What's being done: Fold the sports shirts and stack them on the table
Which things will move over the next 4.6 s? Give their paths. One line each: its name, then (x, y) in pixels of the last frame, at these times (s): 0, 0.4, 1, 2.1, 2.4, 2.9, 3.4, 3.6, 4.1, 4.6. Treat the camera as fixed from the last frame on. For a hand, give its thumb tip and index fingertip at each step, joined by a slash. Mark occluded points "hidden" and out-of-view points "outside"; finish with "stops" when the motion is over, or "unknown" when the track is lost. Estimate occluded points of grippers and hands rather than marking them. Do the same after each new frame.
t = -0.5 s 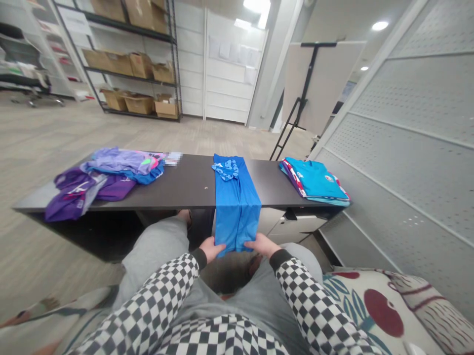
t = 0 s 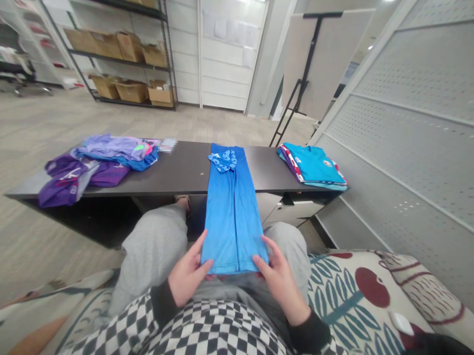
blue sports shirt with white YANTAI lettering: (233, 207) (234, 211) (235, 166) (233, 176) (233, 169) (231, 165) (230, 166) (231, 166) (229, 171) (235, 192)
left hand: (215, 260)/(207, 234) (197, 268)/(213, 259) (219, 151)/(221, 156) (213, 147)/(209, 149) (212, 167)/(208, 175) (211, 177)/(211, 176) (211, 184)/(215, 177) (215, 192)/(220, 184) (208, 193)/(215, 192) (200, 173)/(206, 183)
right hand: (253, 255)/(257, 242) (268, 273)/(258, 259) (256, 153)/(253, 157) (244, 151)/(244, 149) (250, 150)/(249, 149) (254, 178)/(255, 186) (253, 181)/(255, 183) (249, 190)/(246, 181) (253, 193)/(247, 192) (272, 182)/(266, 182)

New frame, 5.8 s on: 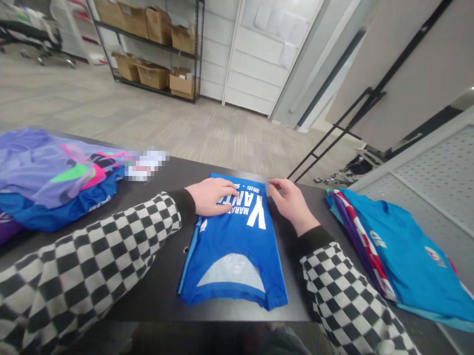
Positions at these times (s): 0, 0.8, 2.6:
blue sports shirt with white YANTAI lettering: (233, 242) (230, 212) hidden
left hand: (229, 203)/(236, 197) (249, 216)/(242, 192) unknown
right hand: (271, 185)/(268, 183) (282, 186)/(276, 182) unknown

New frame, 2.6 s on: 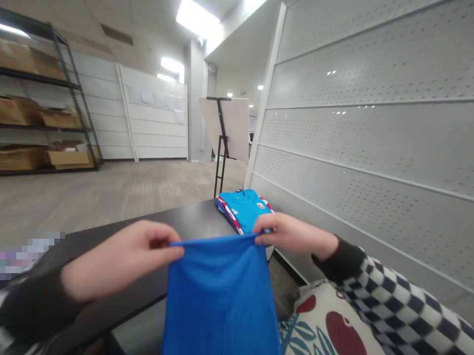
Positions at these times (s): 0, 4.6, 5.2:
blue sports shirt with white YANTAI lettering: (221, 296) (246, 208) (246, 208)
left hand: (193, 236)/(184, 245) outside (119, 287)/(125, 262)
right hand: (254, 237)/(253, 238) outside (175, 352)/outside

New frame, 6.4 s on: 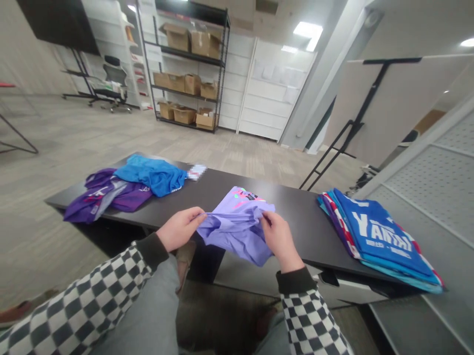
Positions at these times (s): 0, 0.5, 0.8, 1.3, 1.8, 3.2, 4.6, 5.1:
lavender sports shirt: (238, 225) (248, 217) (257, 216) (254, 220) (250, 217) (246, 228) (246, 224) (245, 221)
left hand: (209, 215)/(204, 223) (218, 172)/(217, 165) (237, 229)/(242, 214) (198, 186)/(196, 176) (213, 211)/(220, 210) (237, 239)/(245, 246) (208, 205)/(209, 203) (225, 225)/(229, 211)
right hand: (260, 217)/(257, 219) (315, 203)/(312, 211) (315, 215)/(324, 210) (280, 228)/(276, 223) (288, 220)/(287, 224) (253, 225)/(250, 223) (283, 228)/(282, 221) (280, 227)/(276, 219)

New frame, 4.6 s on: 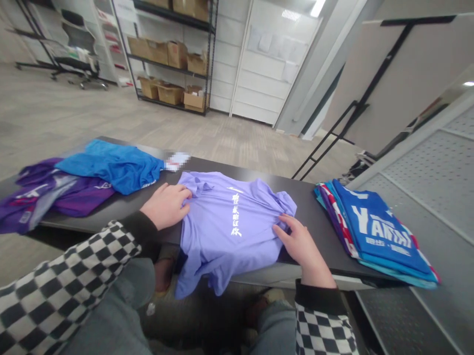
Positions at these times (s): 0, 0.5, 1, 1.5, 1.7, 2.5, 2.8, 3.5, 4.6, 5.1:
lavender sports shirt: (233, 225) (230, 222) (229, 228) (222, 229) (229, 229) (241, 225) (242, 225) (245, 226) (248, 226) (254, 220)
left hand: (188, 203)/(191, 200) (209, 227)/(214, 209) (178, 198)/(174, 192) (201, 214)/(203, 198) (190, 206)/(191, 192) (241, 193)/(236, 180) (245, 186)/(240, 174) (252, 177)/(248, 171) (275, 198)/(277, 199) (305, 232)/(309, 236)
right hand: (276, 226)/(275, 218) (272, 227)/(268, 216) (308, 226)/(310, 224) (275, 223)/(275, 212) (284, 223)/(287, 215) (263, 197)/(270, 188) (265, 190)/(273, 183) (266, 191)/(275, 183) (325, 233)/(325, 236) (317, 230)/(317, 235)

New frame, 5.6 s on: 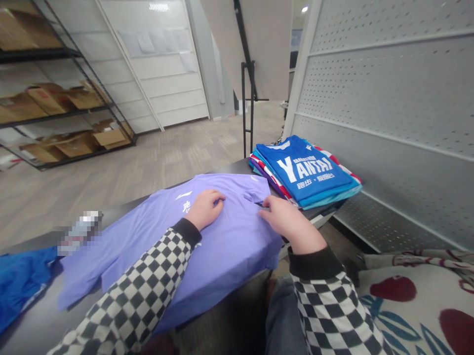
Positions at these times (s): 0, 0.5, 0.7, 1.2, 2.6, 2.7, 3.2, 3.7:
left hand: (220, 202)/(227, 201) (222, 199)/(227, 195) (202, 181)/(208, 181) unknown
right hand: (263, 211)/(263, 207) (264, 191)/(265, 188) (236, 196)/(232, 190) (220, 214)/(214, 208) (219, 247)/(217, 235) (213, 281)/(204, 262) (225, 230)/(221, 228) (220, 217)/(221, 217)

